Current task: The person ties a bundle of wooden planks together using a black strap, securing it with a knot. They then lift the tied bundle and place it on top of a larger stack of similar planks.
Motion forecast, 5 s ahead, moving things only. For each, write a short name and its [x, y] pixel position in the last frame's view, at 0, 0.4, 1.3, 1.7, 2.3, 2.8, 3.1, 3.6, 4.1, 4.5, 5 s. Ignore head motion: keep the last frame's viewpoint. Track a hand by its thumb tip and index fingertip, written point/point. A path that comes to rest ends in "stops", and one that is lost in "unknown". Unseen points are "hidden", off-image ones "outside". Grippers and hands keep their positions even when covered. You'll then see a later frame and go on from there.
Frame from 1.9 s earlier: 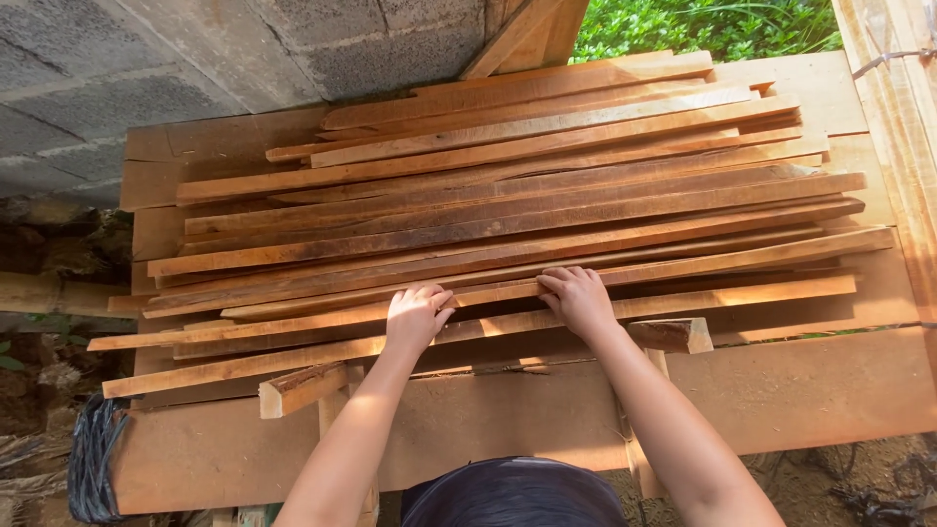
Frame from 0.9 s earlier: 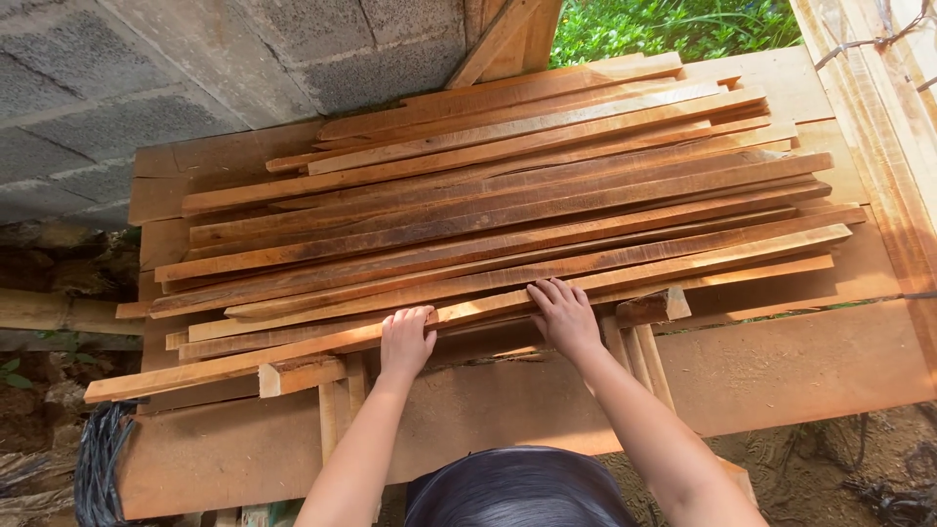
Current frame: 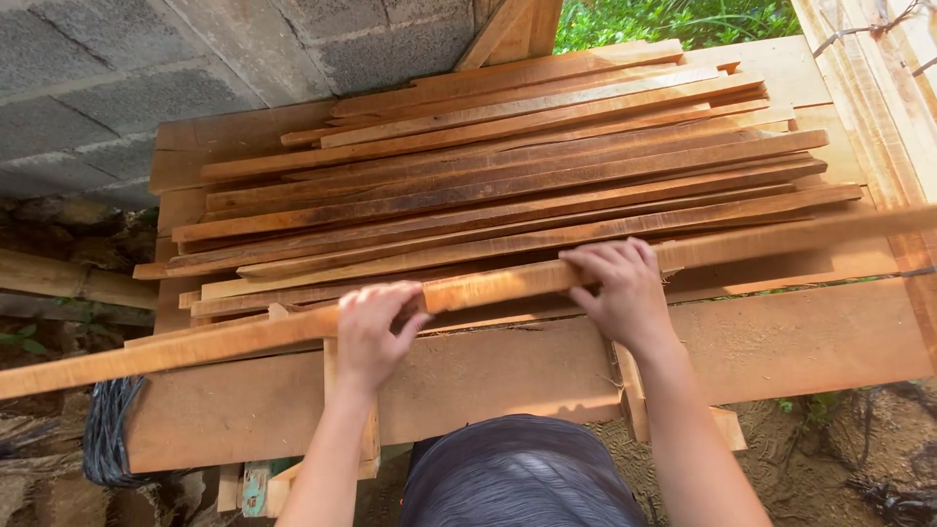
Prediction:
long light-orange wooden plank: [490, 287] [502, 324] [486, 322] [489, 340] [498, 399] [499, 400] [498, 399] [500, 402] stops
left hand: [432, 314]/[423, 289] [450, 346]/[443, 325] [451, 346]/[439, 317] [449, 357]/[442, 336] [450, 416]/[443, 395] [462, 407]/[446, 391] [464, 409]/[445, 389] [463, 412]/[449, 401] [459, 419]/[448, 397] [458, 418]/[450, 399] [471, 421]/[452, 403]
right hand: [574, 289]/[567, 258] [560, 333]/[558, 305] [522, 327]/[529, 301] [526, 343]/[536, 326] [534, 404]/[542, 385] [536, 405]/[543, 385] [538, 407]/[544, 386] [537, 409]/[543, 391] [528, 414]/[532, 390] [528, 411]/[534, 394] [514, 411]/[532, 390]

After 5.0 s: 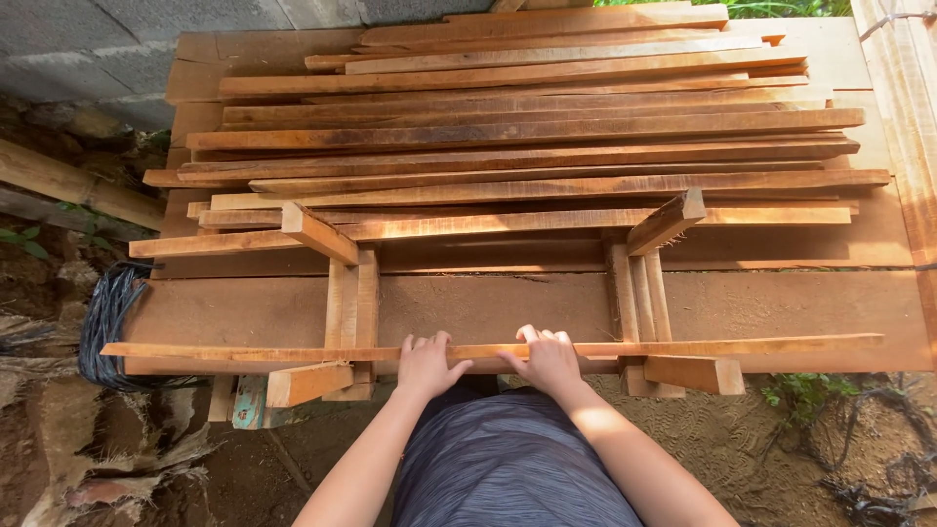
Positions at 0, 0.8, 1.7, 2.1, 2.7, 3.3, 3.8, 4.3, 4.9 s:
long tapered wooden plank: [490, 224] [490, 224] [490, 224] [480, 226] [491, 190] [487, 265] [490, 264] [490, 272] [487, 283]
left hand: [459, 362]/[443, 344] [460, 351]/[444, 342] [458, 353]/[441, 343] [444, 279]/[439, 268] [398, 210]/[397, 185] [406, 280]/[403, 251] [426, 280]/[425, 256] [434, 284]/[420, 259] [430, 296]/[422, 276]
right hand: [503, 358]/[523, 341] [519, 350]/[531, 343] [518, 319]/[529, 319] [529, 242]/[540, 215] [555, 199]/[556, 166] [595, 266]/[596, 239] [568, 279]/[569, 250] [550, 283]/[567, 253] [551, 294]/[565, 274]

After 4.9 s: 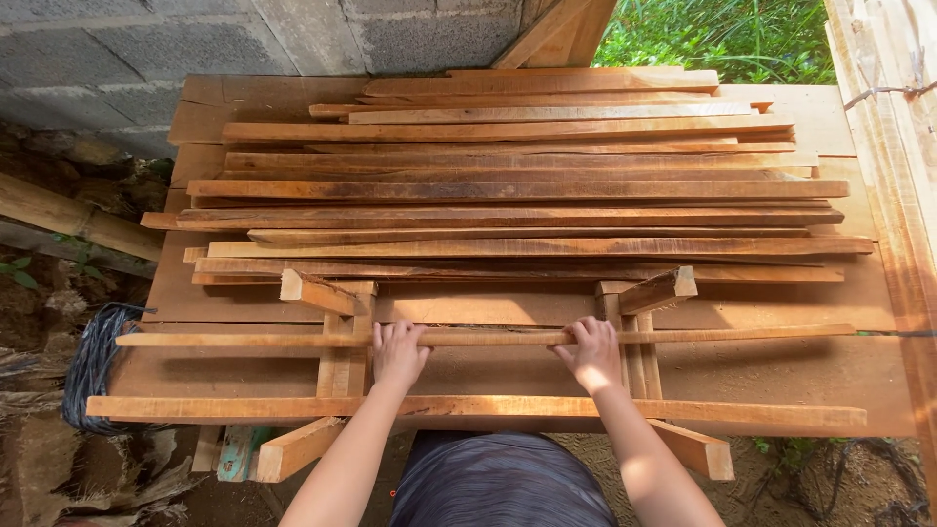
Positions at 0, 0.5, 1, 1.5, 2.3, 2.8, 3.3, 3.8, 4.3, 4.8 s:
long light-orange wooden plank: [477, 407] [477, 407] [477, 407] [478, 407] [476, 409] [479, 407] [484, 407] [483, 403] [484, 389] [482, 401]
long tapered wooden plank: [488, 337] [491, 344] [490, 348] [490, 387] stops
left hand: [430, 350]/[422, 328] [438, 358]/[430, 336] [438, 359]/[432, 340] [446, 413]/[427, 377] [448, 412]/[419, 362] [449, 411]/[417, 364] [443, 426]/[420, 368] [402, 405]/[418, 367] [405, 405]/[423, 374] [411, 420]/[421, 376]
right hand: [551, 349]/[565, 329] [547, 356]/[557, 333] [545, 356]/[551, 336] [542, 403]/[550, 376] [503, 402]/[525, 384] [505, 386]/[518, 368] [515, 427]/[517, 370] [539, 401]/[514, 369] [538, 405]/[516, 377] [533, 421]/[517, 380]

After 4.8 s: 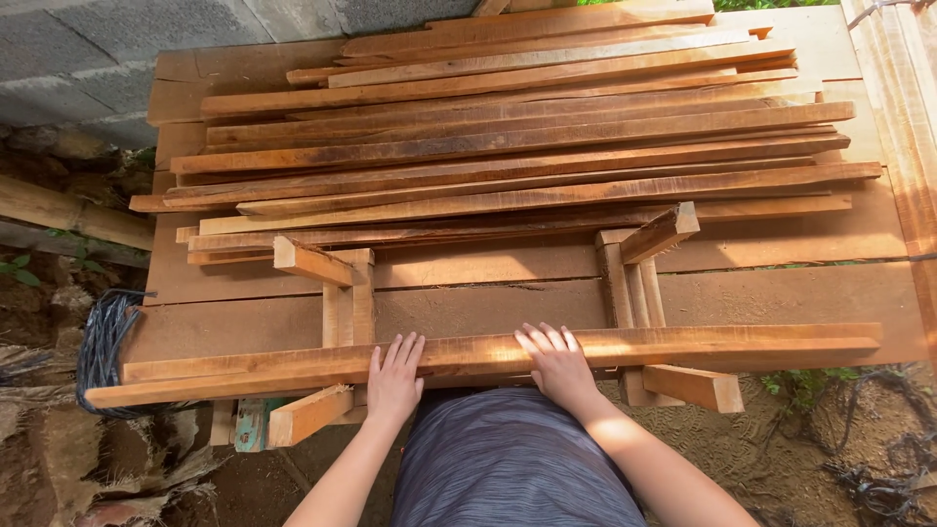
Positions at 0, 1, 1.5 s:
long light-orange wooden plank: [485, 359] [481, 299] [481, 299]
long tapered wooden plank: [496, 343] [493, 281] [493, 281]
left hand: [416, 383]/[421, 339] [431, 258]/[420, 232] [422, 238]/[416, 209]
right hand: [538, 374]/[519, 334] [535, 236]/[542, 211] [548, 225]/[552, 199]

